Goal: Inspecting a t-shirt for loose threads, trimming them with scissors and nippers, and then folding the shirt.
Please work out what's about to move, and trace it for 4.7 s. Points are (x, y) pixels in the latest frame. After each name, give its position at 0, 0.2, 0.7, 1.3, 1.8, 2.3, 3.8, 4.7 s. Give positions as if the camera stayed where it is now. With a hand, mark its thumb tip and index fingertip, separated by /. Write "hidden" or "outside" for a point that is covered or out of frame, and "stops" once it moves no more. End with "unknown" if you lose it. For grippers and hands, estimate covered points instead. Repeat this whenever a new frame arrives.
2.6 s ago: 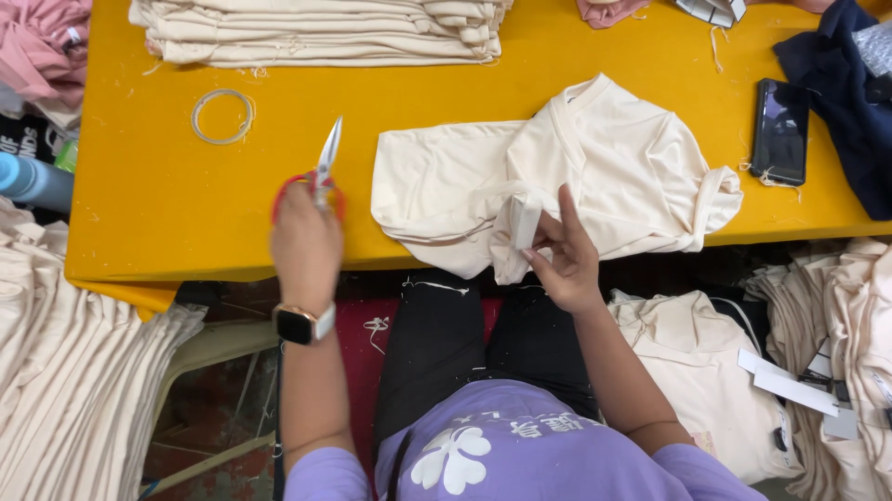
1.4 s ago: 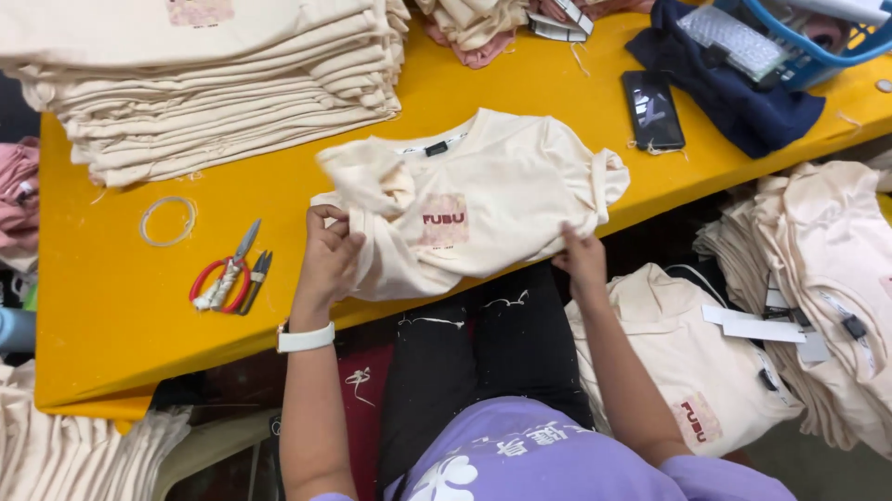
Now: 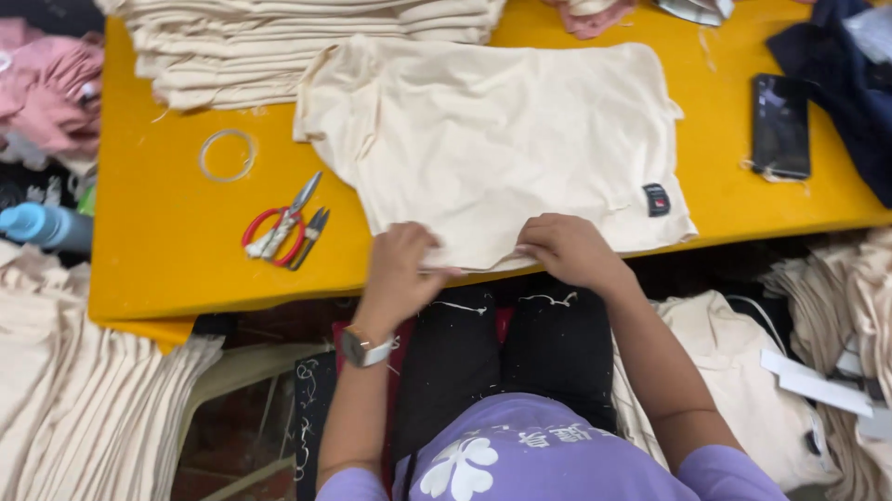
small black thread nippers: (309, 237) (309, 237) (309, 237) (309, 237) (330, 250) (337, 229) (425, 206) hidden
left hand: (458, 273)/(440, 251) (426, 251)/(426, 241) (433, 238)/(439, 214) (423, 248)/(413, 210) (285, 217)/(296, 220) (344, 241)/(328, 230) (422, 216)/(416, 212) (316, 232)/(301, 222)
right hand: (520, 247)/(528, 253) (640, 154)/(631, 169) (503, 213)/(492, 205) (461, 190)/(461, 194) (460, 189)/(459, 188) (461, 190)/(459, 190) (443, 193)/(447, 193) (568, 222)/(598, 193)

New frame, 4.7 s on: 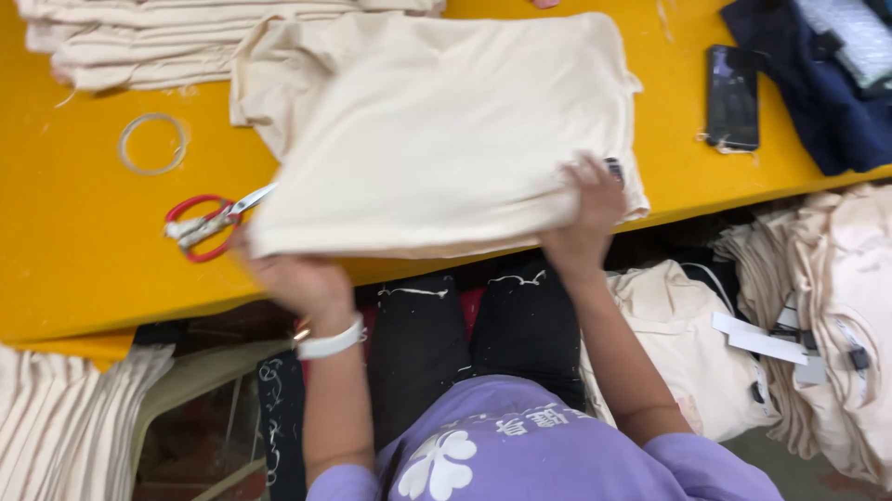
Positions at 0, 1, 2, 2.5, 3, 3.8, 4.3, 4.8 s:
cream t-shirt: (446, 136) (468, 160) (460, 140) (466, 133) (480, 156) (468, 152) (470, 156) (458, 124)
left hand: (264, 229)/(246, 219) (230, 239)/(230, 212) (221, 265)/(214, 223) (272, 272)/(245, 221) (287, 304)/(310, 242) (263, 234)/(226, 206) (195, 158)/(170, 138) (205, 235)/(197, 210)
right hand: (533, 204)/(563, 174) (697, 211)/(688, 197) (777, 208)/(717, 154) (744, 160)/(730, 132) (733, 161)/(728, 156) (749, 180)/(721, 214) (706, 218)/(692, 196) (543, 238)/(559, 194)

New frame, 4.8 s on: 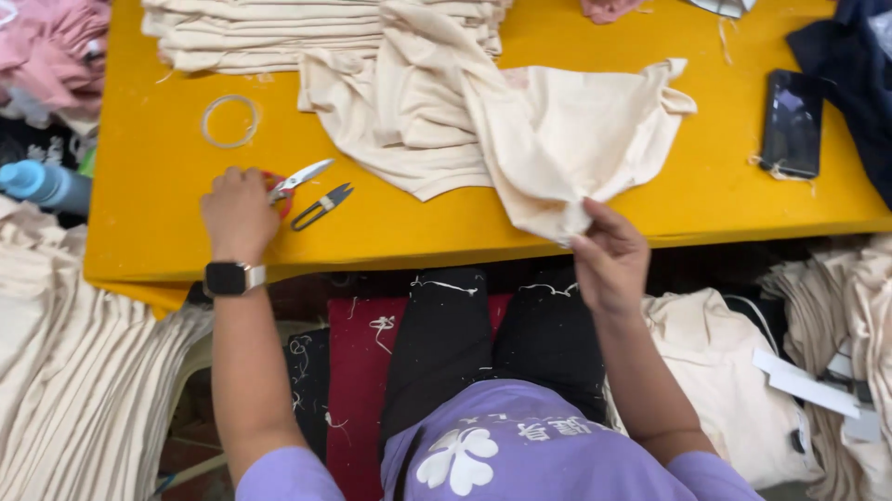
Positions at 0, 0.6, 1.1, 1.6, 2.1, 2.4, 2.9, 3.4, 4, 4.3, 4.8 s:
red-handled scissors: (282, 189) (476, 250) (491, 253) (493, 256) (509, 222) (454, 223) (444, 218) (451, 239) (503, 237) (502, 238) (488, 231)
left hand: (261, 208)/(257, 185) (466, 280)/(470, 245) (479, 280)/(484, 249) (481, 284)/(487, 263) (511, 232)/(509, 218) (492, 229)/(478, 214) (481, 227)/(472, 207) (415, 257)/(436, 232) (495, 240)/(495, 237) (493, 242)/(489, 239) (489, 246)/(486, 231)
right hand: (573, 243)/(594, 201) (549, 230)/(566, 185) (546, 236)/(569, 186) (543, 229)/(567, 187) (522, 235)/(539, 196) (521, 236)/(543, 189) (518, 240)/(538, 191) (515, 242)/(534, 194) (512, 245)/(528, 198) stops

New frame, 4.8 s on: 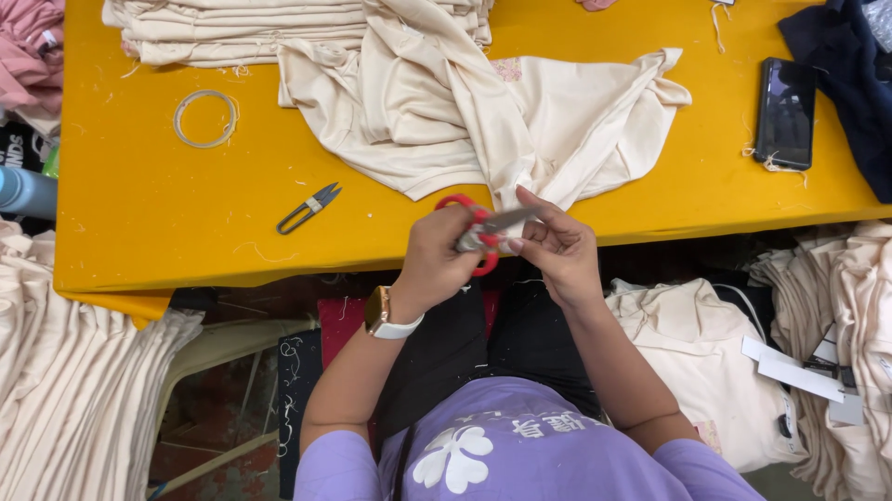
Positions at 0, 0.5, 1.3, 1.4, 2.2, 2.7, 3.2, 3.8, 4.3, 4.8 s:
red-handled scissors: (484, 230) (441, 253) (462, 260) (459, 260) (486, 262) (488, 263) (490, 262) (492, 260) (494, 259) (499, 258)
left hand: (485, 245)/(481, 230) (416, 263)/(431, 242) (440, 282)/(447, 255) (437, 278)/(448, 250) (474, 293)/(473, 277) (476, 293)/(476, 279) (479, 293)/(479, 279) (481, 295)/(482, 278) (488, 293)/(487, 277) (489, 295)/(489, 275)
right hand: (509, 246)/(523, 195) (512, 244)/(531, 191) (522, 239)/(541, 189) stops

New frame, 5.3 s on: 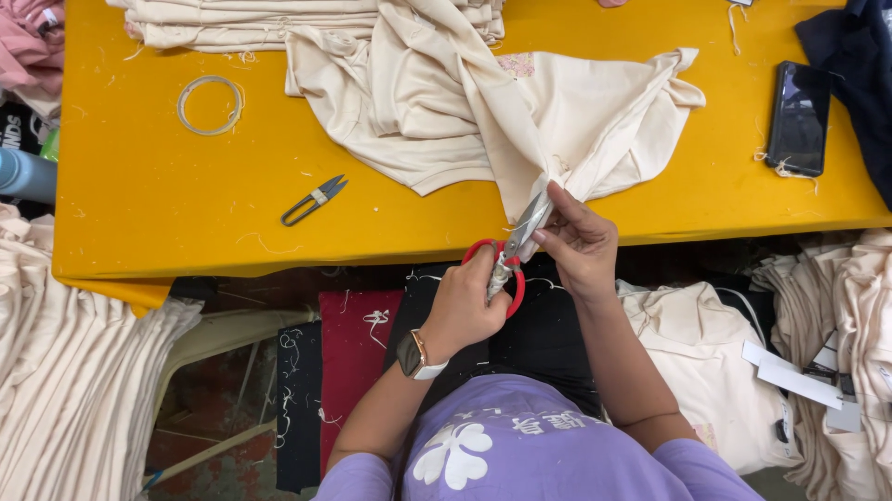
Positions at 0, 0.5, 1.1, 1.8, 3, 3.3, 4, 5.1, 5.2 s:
cream t-shirt: (495, 114) (495, 115) (495, 113) (493, 113) (492, 116) (493, 116) (495, 115) (483, 130) (480, 138)
red-handled scissors: (509, 256) (502, 262) (507, 263) (512, 260) (512, 259) (509, 258) (507, 260) (473, 287) (444, 307)
left hand: (498, 294)/(499, 272) (493, 298)/(490, 279) (495, 298)/(497, 281) (500, 297)/(499, 279) (504, 298)/(502, 278) (496, 295)/(499, 277) (499, 296)/(500, 279) (500, 324)/(487, 299) (471, 331)/(457, 310)
right hand: (529, 238)/(553, 189) (539, 230)/(560, 184) (541, 228)/(563, 190) (536, 234)/(559, 190) (533, 236)/(558, 187) (536, 233)/(555, 192) (534, 231)/(554, 191) (446, 91)/(440, 64) (436, 47)/(431, 28)

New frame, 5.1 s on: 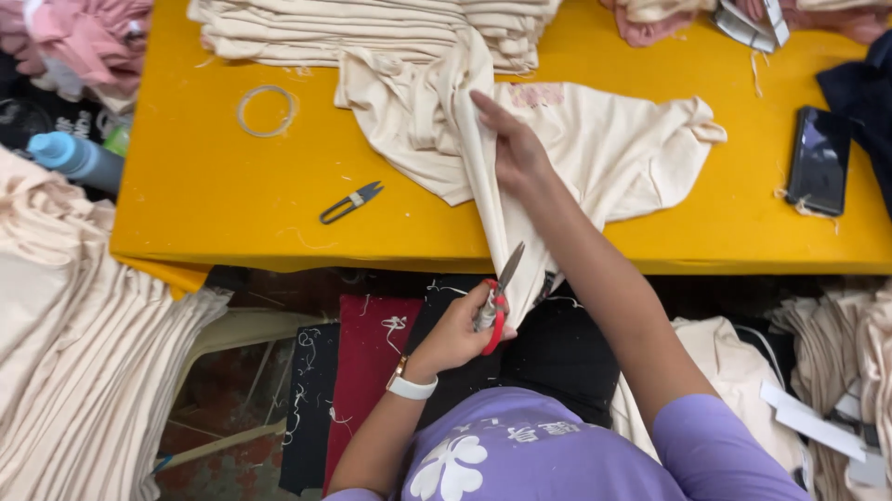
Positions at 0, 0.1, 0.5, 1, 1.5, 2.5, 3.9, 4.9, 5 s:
red-handled scissors: (496, 298) (468, 315) (363, 275) (383, 289) (443, 232) (510, 270) (529, 269) (537, 265) (536, 265)
left hand: (520, 335)/(509, 310) (492, 339)/(480, 318) (398, 307)/(388, 288) (409, 311)/(399, 300) (451, 250)/(436, 240) (500, 298)/(499, 276) (515, 300)/(519, 284) (528, 299)/(528, 281) (529, 300)/(530, 282)
right hand: (483, 117)/(478, 92) (477, 77)/(473, 61) (647, 47)/(639, 27) (585, 83)/(582, 74) (532, 162)/(559, 125) (564, 241)/(588, 199) stops

